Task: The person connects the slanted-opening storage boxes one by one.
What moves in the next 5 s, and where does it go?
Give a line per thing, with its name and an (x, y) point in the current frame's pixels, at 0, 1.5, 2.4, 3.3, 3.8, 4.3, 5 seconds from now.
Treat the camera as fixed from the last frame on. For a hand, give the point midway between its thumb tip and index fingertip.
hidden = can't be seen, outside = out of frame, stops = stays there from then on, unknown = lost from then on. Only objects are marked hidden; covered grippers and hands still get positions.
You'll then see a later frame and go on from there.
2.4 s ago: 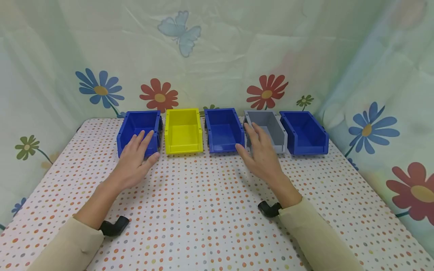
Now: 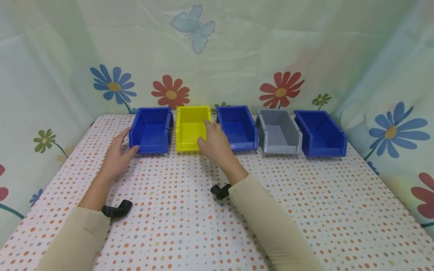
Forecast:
yellow storage box: (193, 129) (193, 119) (189, 119) stops
right hand: (212, 128) (220, 122) (217, 119) (214, 117) (200, 114) (182, 120) (175, 123)

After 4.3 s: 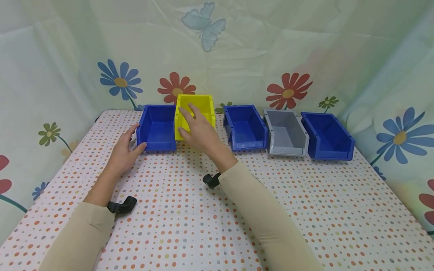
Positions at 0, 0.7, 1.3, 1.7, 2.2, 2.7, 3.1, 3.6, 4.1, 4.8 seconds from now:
yellow storage box: (195, 117) (195, 118) (195, 120) (195, 121) (195, 123) (195, 125) (196, 126) stops
right hand: (189, 118) (181, 121) (181, 124) (181, 125) (182, 127) (182, 128) (182, 129) (182, 130) stops

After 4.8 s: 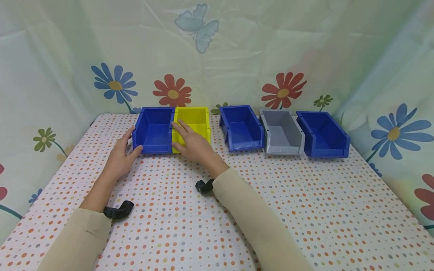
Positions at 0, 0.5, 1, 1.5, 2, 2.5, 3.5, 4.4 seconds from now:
right hand: (181, 133) (184, 133) (198, 129) (211, 126) (223, 125) (234, 126) (247, 124) (261, 128)

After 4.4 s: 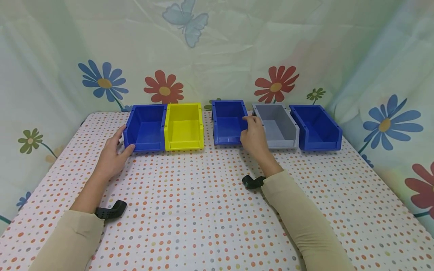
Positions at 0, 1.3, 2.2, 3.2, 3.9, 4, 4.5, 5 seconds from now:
blue storage box: (231, 123) (231, 114) (224, 114) stops
right hand: (254, 123) (256, 117) (250, 118) (247, 114) (236, 110) (234, 110) (223, 113) (212, 118)

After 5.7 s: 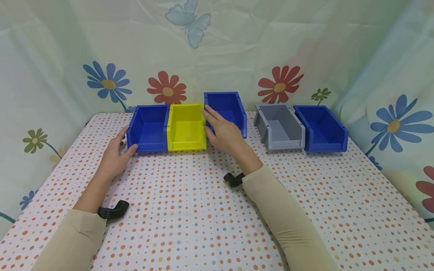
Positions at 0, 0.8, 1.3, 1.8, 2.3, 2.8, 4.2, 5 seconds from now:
blue storage box: (225, 116) (224, 118) (224, 119) (224, 121) (223, 123) stops
right hand: (212, 118) (212, 120) (211, 122) (211, 124) (211, 128) (211, 129) (218, 124) (237, 117)

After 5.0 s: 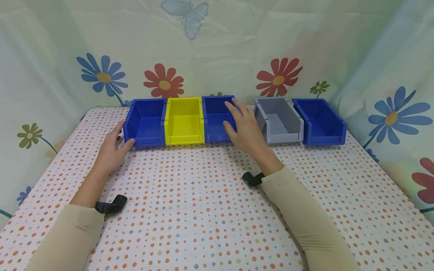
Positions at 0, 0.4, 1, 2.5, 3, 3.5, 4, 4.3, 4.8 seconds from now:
gray storage box: (279, 120) (279, 120) (278, 119) (270, 118) (270, 118) (270, 118) (270, 115) (270, 109) (265, 105)
right hand: (235, 111) (247, 110) (262, 110) (290, 111) (298, 114) (300, 117) (302, 114) (302, 110) (299, 105)

